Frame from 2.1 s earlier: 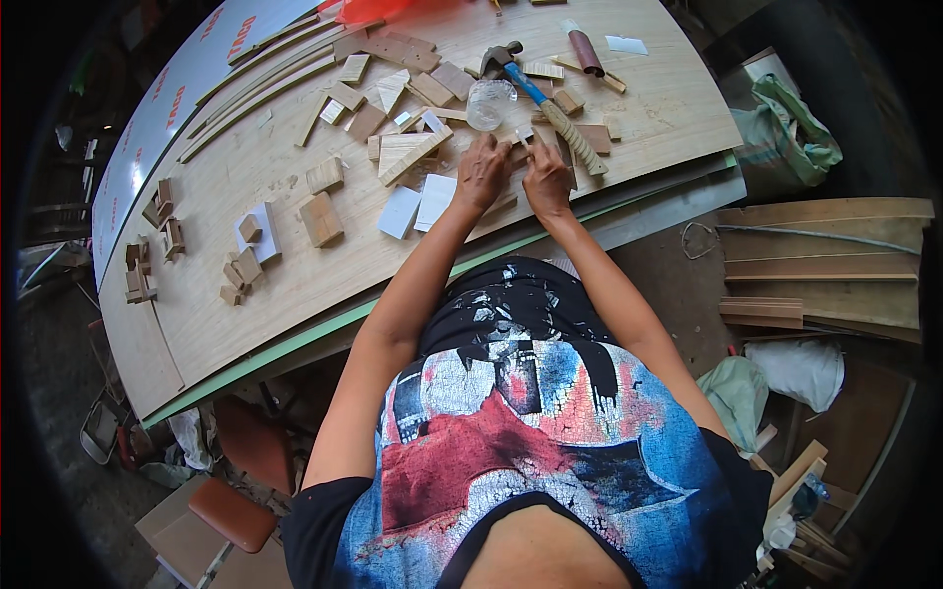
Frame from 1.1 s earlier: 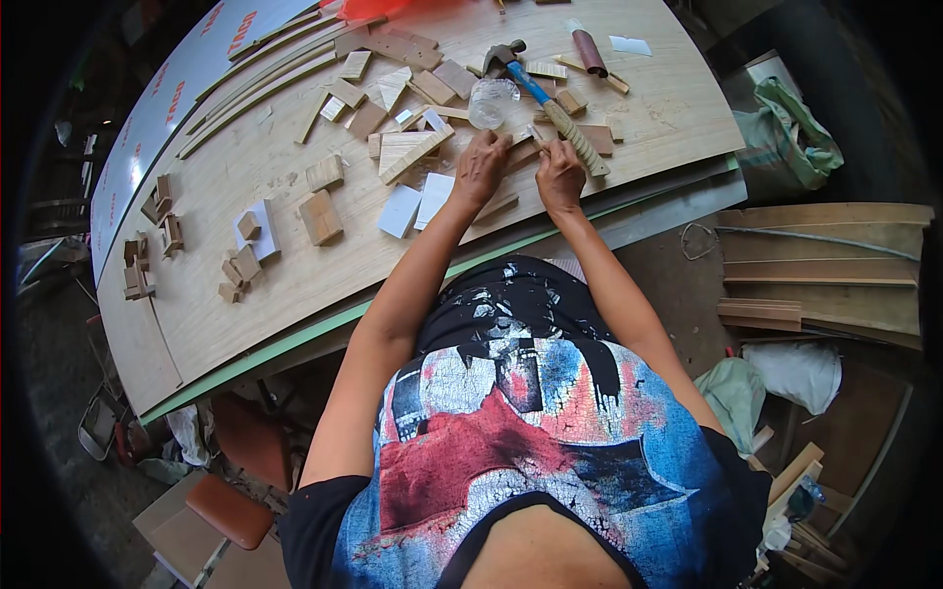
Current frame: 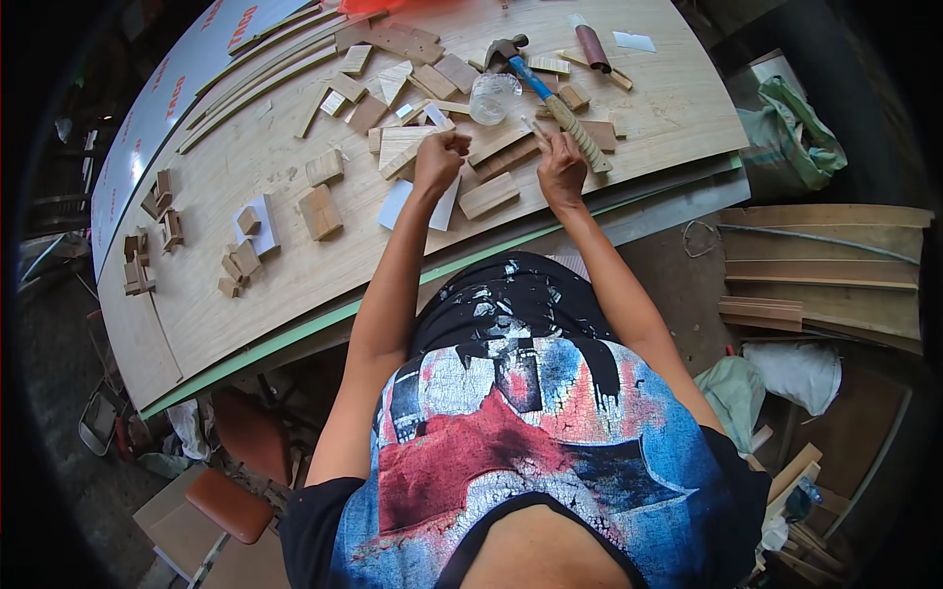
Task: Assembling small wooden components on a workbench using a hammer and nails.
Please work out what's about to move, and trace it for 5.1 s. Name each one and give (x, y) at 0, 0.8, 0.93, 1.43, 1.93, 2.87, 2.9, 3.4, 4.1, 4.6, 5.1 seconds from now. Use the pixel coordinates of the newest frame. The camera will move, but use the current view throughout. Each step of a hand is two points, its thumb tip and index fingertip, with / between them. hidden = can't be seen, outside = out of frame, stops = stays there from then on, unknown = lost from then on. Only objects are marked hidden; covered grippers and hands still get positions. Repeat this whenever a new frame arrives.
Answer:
thin wooden applicator stick: (538, 131) (522, 128) (531, 128) (535, 134) (519, 136) (528, 136) (529, 137) (528, 135) (540, 132) (529, 133) (538, 130)
left hand: (457, 149)/(465, 142) (469, 161)/(465, 150) (470, 161)/(464, 148) (494, 159)/(508, 137) stops
right hand: (545, 144)/(546, 135) (536, 140)/(537, 135) (542, 140)/(542, 134) (544, 148)/(542, 137) (528, 154)/(524, 146) (533, 151)/(534, 143) (534, 151)/(535, 143) (533, 149)/(535, 144) (543, 147)/(545, 145) (536, 149)/(538, 146) (543, 145)/(547, 143)

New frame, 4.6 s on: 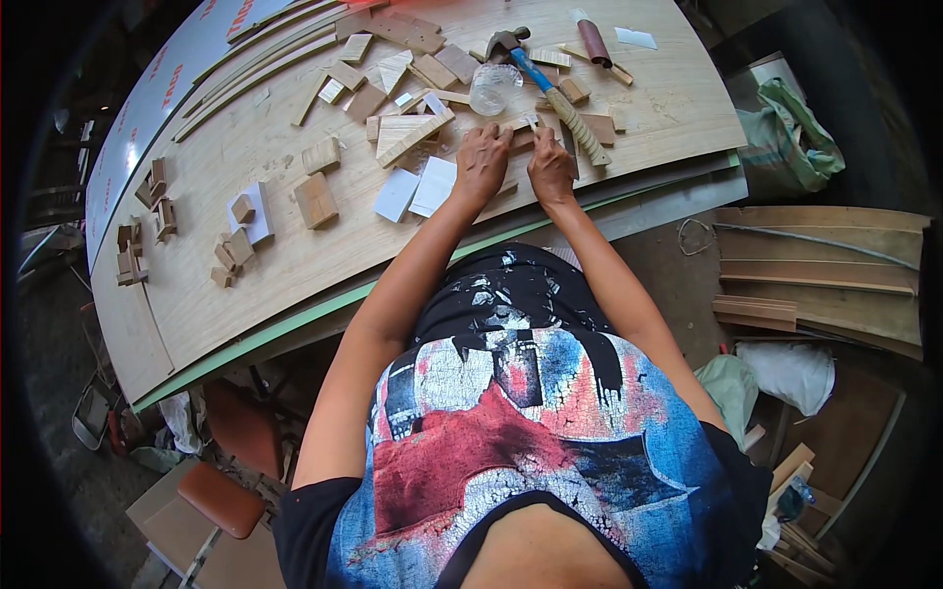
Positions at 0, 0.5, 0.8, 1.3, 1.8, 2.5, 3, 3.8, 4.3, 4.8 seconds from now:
thin wooden applicator stick: (529, 125) (538, 122) (539, 127) (522, 125) (520, 131) (530, 124) (532, 127) (518, 135) (530, 83) (519, 85)
left hand: (492, 150)/(509, 126) (492, 150)/(510, 129) (492, 149)/(510, 127) (498, 146)/(503, 137) (498, 146)/(501, 140) (498, 147)/(502, 140) (495, 147)/(502, 137) (498, 145)/(500, 141) (477, 110)/(458, 88) (472, 97)/(477, 83)
right hand: (535, 141)/(538, 138) (543, 138)/(547, 135) (539, 144)/(545, 141) (528, 140)/(530, 136) (530, 155)/(528, 149) (534, 139)/(535, 132) (538, 146)/(537, 138) (528, 150)/(529, 139) (541, 87)/(538, 85) (523, 85)/(514, 83)

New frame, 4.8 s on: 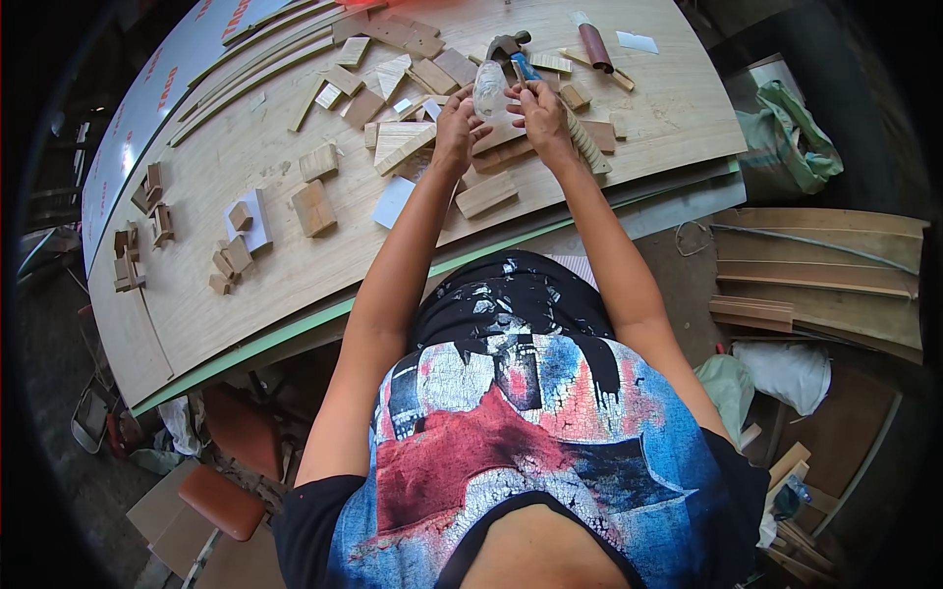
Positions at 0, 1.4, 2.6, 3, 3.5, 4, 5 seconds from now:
clear plastic glue cup: (491, 91) (468, 95) (470, 111) (478, 121) (469, 110) stops
thin wooden applicator stick: (519, 91) (514, 101) (489, 125) (488, 133) (483, 134) (487, 129) (487, 138)
left hand: (471, 103)/(475, 88) (422, 71)/(466, 70) (446, 80)/(455, 82) (452, 89)/(469, 90) (443, 81)/(460, 82) (452, 85)/(478, 83) (446, 89)/(469, 86)
right hand: (523, 91)/(514, 89) (513, 103)/(501, 101) (502, 135)/(503, 131) (497, 137)/(498, 134) (493, 144)/(497, 140) (498, 139)/(501, 139) (498, 147)/(503, 144)

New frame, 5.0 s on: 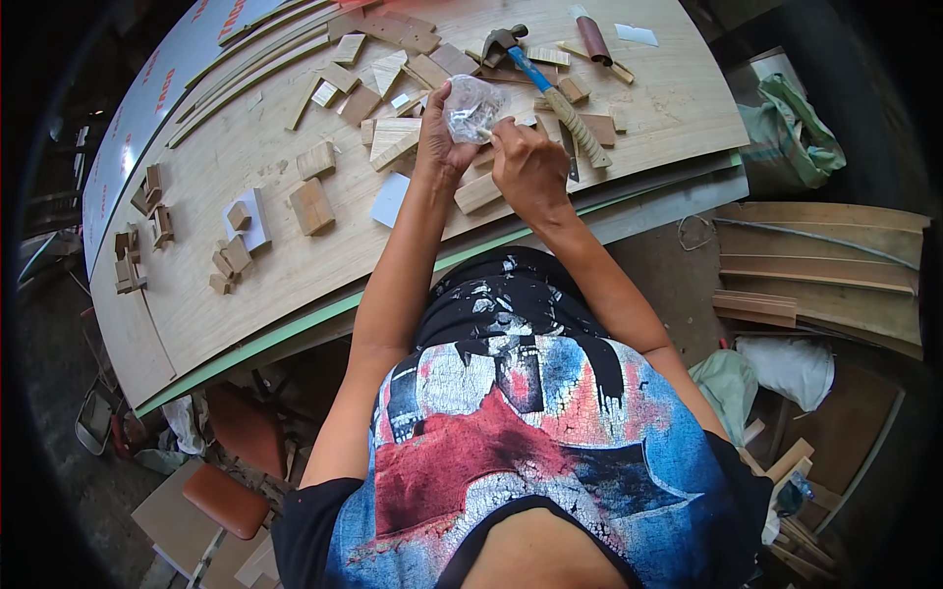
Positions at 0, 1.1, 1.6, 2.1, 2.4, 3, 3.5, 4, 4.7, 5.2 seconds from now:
thin wooden applicator stick: (486, 133) (477, 132) (475, 140) (473, 135) (471, 138) (472, 126) (475, 138) (468, 142) (472, 125) (477, 141)
left hand: (444, 84)/(468, 81) (450, 85)/(477, 83) (443, 85)/(471, 81) (447, 93)/(477, 88) (439, 86)/(471, 80) (437, 91)/(475, 82) (436, 92)/(468, 90) (417, 86)/(454, 81) (423, 86)/(455, 84) (415, 78)/(450, 83)
right hand: (497, 141)/(502, 138) (489, 148)/(490, 146) (495, 150)/(495, 153) (486, 148)/(489, 148) (487, 154)/(489, 152) (484, 147)/(487, 144) (485, 157)/(488, 154) (479, 153)/(484, 150) (489, 141)/(493, 137) (489, 153)/(491, 148)

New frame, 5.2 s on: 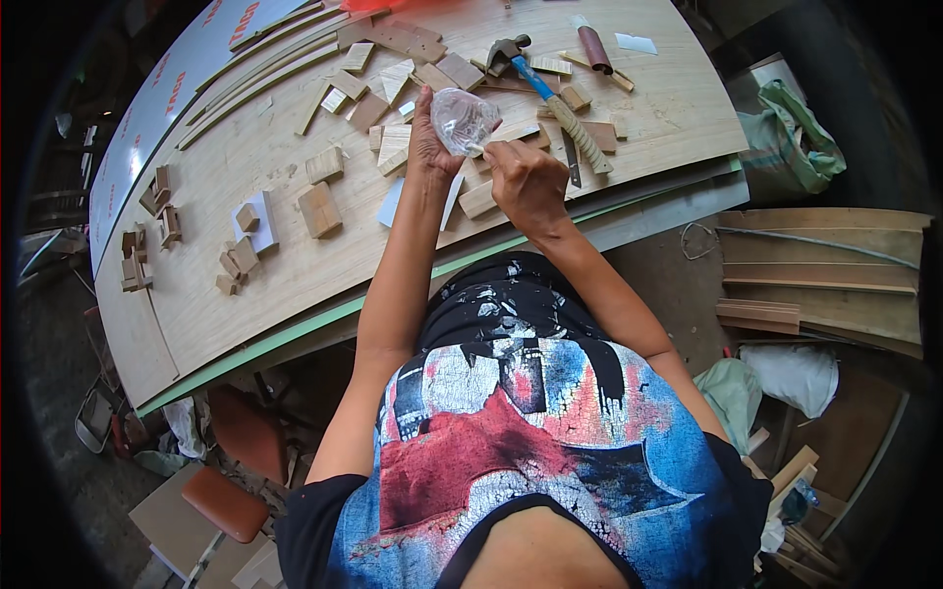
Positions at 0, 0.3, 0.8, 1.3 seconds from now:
left hand: (419, 86)/(453, 92) (433, 92)/(455, 100) (424, 84)/(449, 91) (442, 95)/(469, 102)

